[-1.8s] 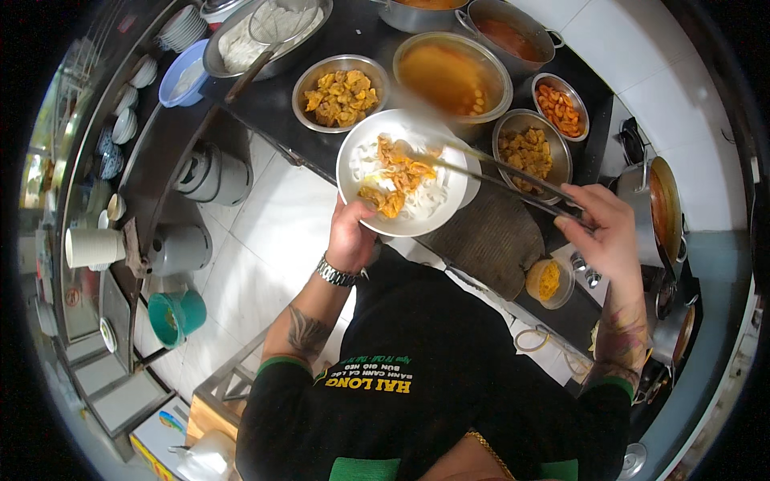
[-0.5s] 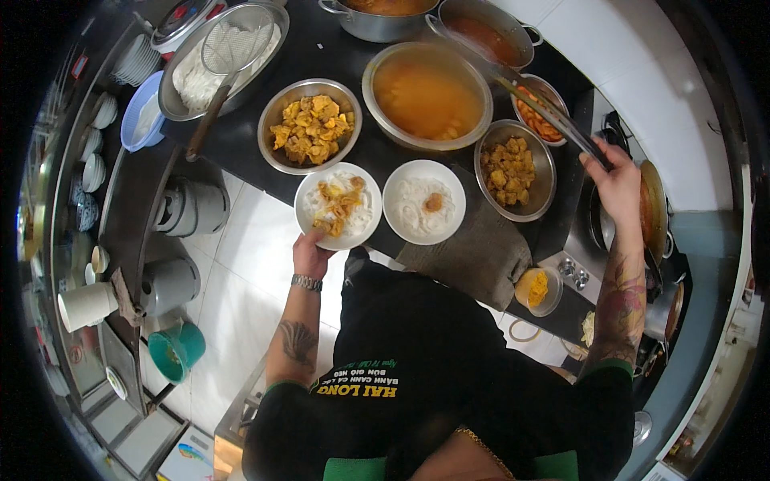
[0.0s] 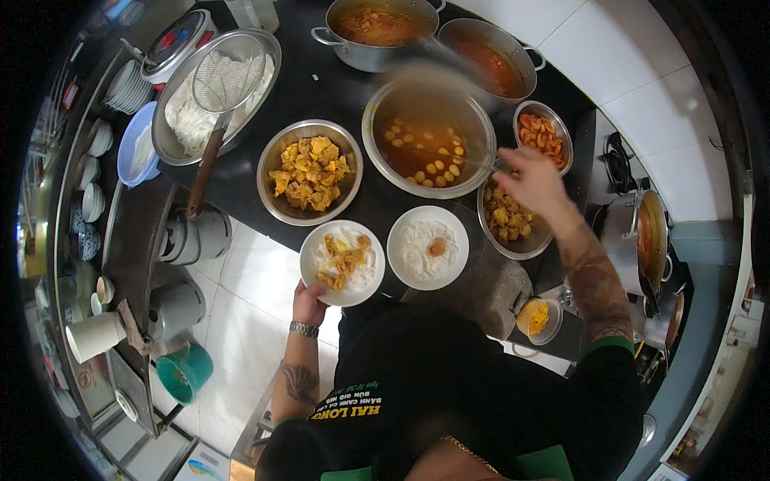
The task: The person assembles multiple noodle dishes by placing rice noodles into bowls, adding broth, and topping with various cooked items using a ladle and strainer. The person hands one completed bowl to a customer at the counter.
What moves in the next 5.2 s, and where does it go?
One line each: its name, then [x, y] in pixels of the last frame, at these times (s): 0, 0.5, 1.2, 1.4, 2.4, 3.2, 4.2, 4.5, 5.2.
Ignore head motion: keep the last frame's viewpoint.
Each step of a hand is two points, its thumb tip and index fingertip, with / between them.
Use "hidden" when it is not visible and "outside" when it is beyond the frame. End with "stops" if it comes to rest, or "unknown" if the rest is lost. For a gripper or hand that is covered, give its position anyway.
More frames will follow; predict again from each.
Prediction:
white noodle bowl with chicken pieces: [343, 262] [321, 273] [359, 189] [348, 191] [347, 190] [361, 196] [354, 196] [349, 204] [352, 239]
long metal tongs: [493, 166] [466, 160] [462, 192] [483, 164] [499, 146] [506, 184] [478, 209] [480, 171] [467, 229]
left hand: [321, 291]/[319, 268] [293, 307]/[294, 272] [326, 217]/[328, 183] [317, 220]/[319, 187] [321, 222]/[321, 187] [334, 225]/[333, 186] [331, 227]/[326, 191] [321, 235]/[315, 200] [332, 257]/[329, 225]
right hand: [499, 176]/[502, 150] [468, 170]/[473, 153] [526, 227]/[525, 197] [518, 196]/[526, 170] [524, 172]/[527, 154] [534, 220]/[540, 187] [548, 252]/[548, 218] [510, 188]/[514, 171] [541, 262]/[539, 228]

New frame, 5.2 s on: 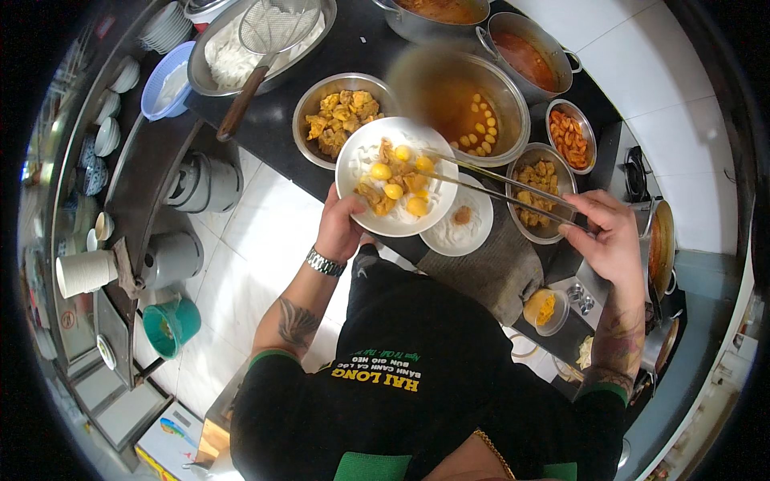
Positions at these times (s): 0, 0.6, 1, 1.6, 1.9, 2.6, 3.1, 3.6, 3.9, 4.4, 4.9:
white noodle bowl with chicken pieces: [396, 177] [394, 211] [419, 254] [515, 288] stops
white noodle bowl with sliced meat: [456, 216] [456, 216] [456, 216] [456, 216] [456, 216] [443, 172] [433, 75] [460, 67] [477, 79] [474, 83] [449, 81]
long metal tongs: [505, 190] [499, 216] [575, 224] [577, 319] [566, 307] [572, 95] [557, 82] [594, 85] [556, 88] [537, 115] [582, 93]
left hand: [361, 203]/[361, 174] [362, 234]/[359, 201] [373, 270]/[373, 240] [482, 279]/[481, 269] [442, 251]/[433, 246] [391, 193]/[408, 166] [383, 94]/[397, 79] [427, 73]/[430, 64] [445, 82]/[446, 71] [437, 87]/[440, 76] [414, 91]/[420, 78]
right hand: [571, 232]/[572, 197] [556, 252]/[556, 217] [590, 303]/[597, 278] [566, 372]/[581, 357] [559, 366]/[572, 351] [580, 106]/[584, 101] [564, 95]/[569, 93] [607, 107]/[613, 99] [604, 138]/[608, 119] [592, 167]/[596, 134] [593, 111]/[599, 106]

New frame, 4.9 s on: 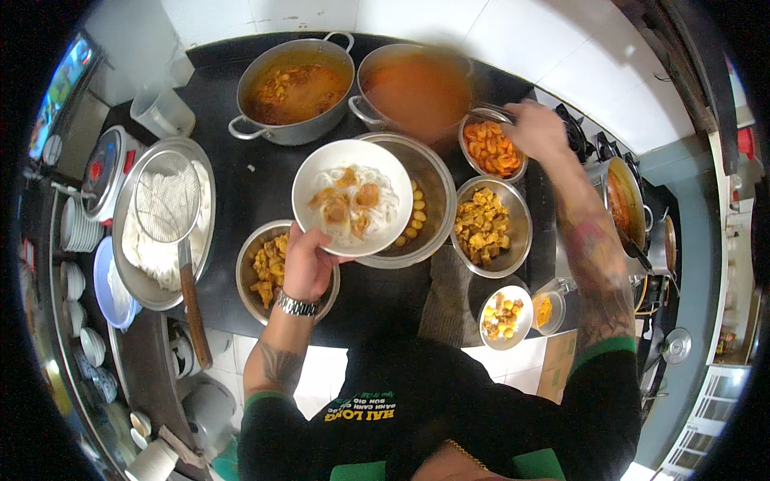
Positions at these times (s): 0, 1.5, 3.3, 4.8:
white noodle bowl with sliced meat: [351, 198] [347, 202] [321, 216] [318, 218]
long metal tongs: [487, 109] [466, 204] [441, 201] [461, 179]
left hand: [326, 235]/[323, 203] [319, 249]/[314, 209] [298, 261]/[293, 226] [297, 261]/[289, 228]
right hand: [507, 126]/[511, 113] [544, 228]/[538, 195] [511, 229]/[506, 194] [500, 212]/[501, 188]

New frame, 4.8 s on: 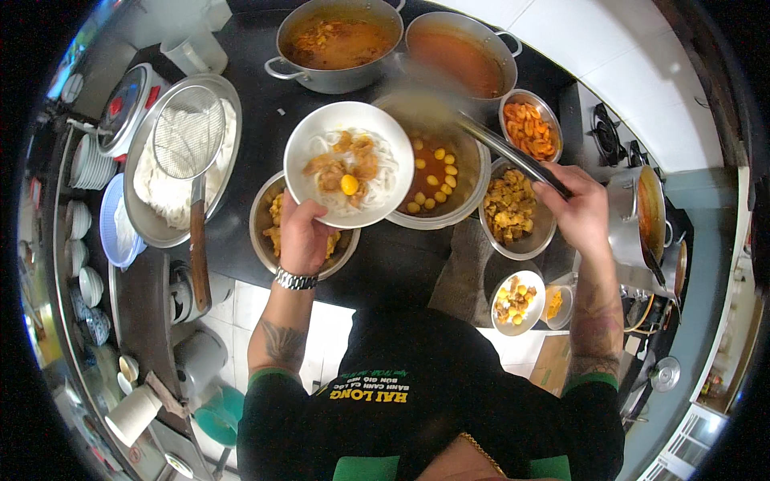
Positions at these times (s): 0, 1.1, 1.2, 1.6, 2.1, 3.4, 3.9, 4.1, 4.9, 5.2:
white noodle bowl with sliced meat: [349, 165] [335, 168] [337, 169] [339, 170] [338, 170] [347, 170] [336, 170] [325, 171] [318, 175] [320, 176]
long metal tongs: [503, 149] [468, 170] [468, 169] [468, 168] [462, 162] [453, 206] [495, 144] [462, 172] [459, 171] [454, 166]
left hand: [320, 206]/[316, 173] [306, 212]/[300, 177] [307, 214]/[301, 177] [310, 215]/[303, 176] [309, 213]/[304, 176] [318, 216]/[309, 175] [308, 214]/[301, 177] [300, 218]/[295, 181] [293, 221]/[285, 186] [295, 217]/[286, 185]
right hand: [537, 189]/[542, 165] [485, 189]/[495, 170] [483, 189]/[493, 172] [483, 189]/[490, 175] [489, 187]/[494, 172] [519, 242]/[520, 206] [529, 190]/[537, 165] [493, 195]/[501, 175] [474, 191]/[483, 173] [475, 190]/[484, 175]

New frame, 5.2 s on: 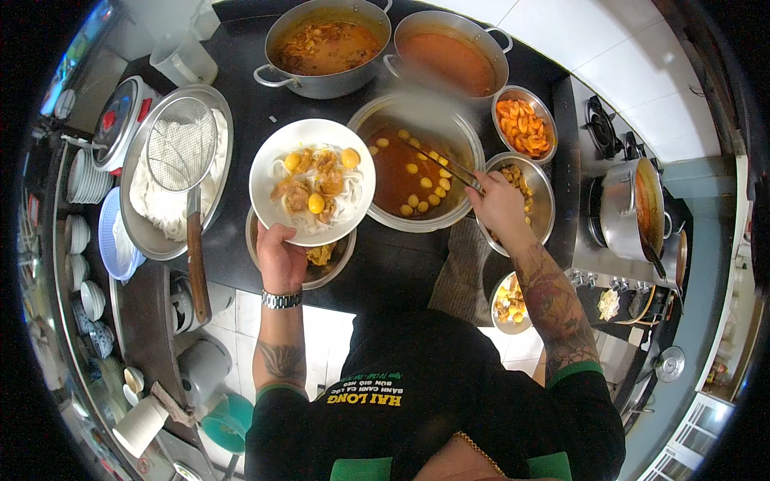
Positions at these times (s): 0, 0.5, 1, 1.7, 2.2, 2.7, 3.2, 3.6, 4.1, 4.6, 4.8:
white noodle bowl with sliced meat: [313, 183] [316, 180] [357, 174] [350, 194] [449, 237] [575, 303] [602, 295] [613, 275] [625, 262] [635, 244] [643, 242]
long metal tongs: [448, 166] [468, 159] [435, 210] [564, 180] [533, 245] stops
metal ladle with black handle: [653, 259] [653, 259] [653, 259] [653, 259] [653, 259] [662, 251] [671, 259] [669, 268] [678, 254] [697, 253] [703, 256]
left hand: [289, 225]/[280, 194] [292, 225]/[283, 189] [326, 219]/[322, 181] [315, 238]/[317, 197] [408, 256]/[421, 224] [565, 318]/[564, 286] [597, 302]/[589, 278] [608, 279]/[601, 265] [626, 271]/[615, 256] [638, 250]/[622, 236] [647, 245]/[631, 231]
right hand: [470, 190]/[478, 175] [496, 188]/[502, 172] [508, 250]/[508, 215] [566, 250]/[572, 232] [512, 267]/[521, 260] [658, 244]/[656, 234] [664, 256]/[667, 249] [659, 274]/[660, 270] [679, 249]/[678, 246] [712, 256]/[712, 251] [721, 265]/[722, 259]

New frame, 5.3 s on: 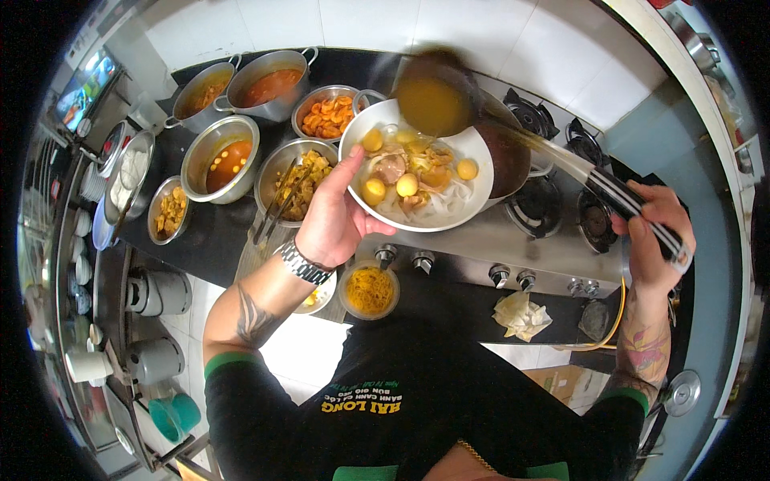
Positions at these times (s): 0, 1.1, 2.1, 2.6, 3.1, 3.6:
white noodle bowl with sliced meat: [416, 166] [370, 166] [399, 158] [416, 181] [405, 209] [295, 282]
metal ladle with black handle: [547, 150] [532, 173] [586, 142] [548, 168] [533, 205] [423, 253]
left hand: [351, 147]/[386, 151] [308, 160]/[344, 159] [341, 143]/[373, 151] [350, 163]/[391, 165] [343, 214]/[378, 200] [265, 314]/[273, 289]
right hand: [631, 221]/[643, 211] [546, 218]/[544, 207] [673, 163]/[670, 154] [641, 230]/[651, 219] [637, 244]/[643, 230] [558, 267]/[560, 245]

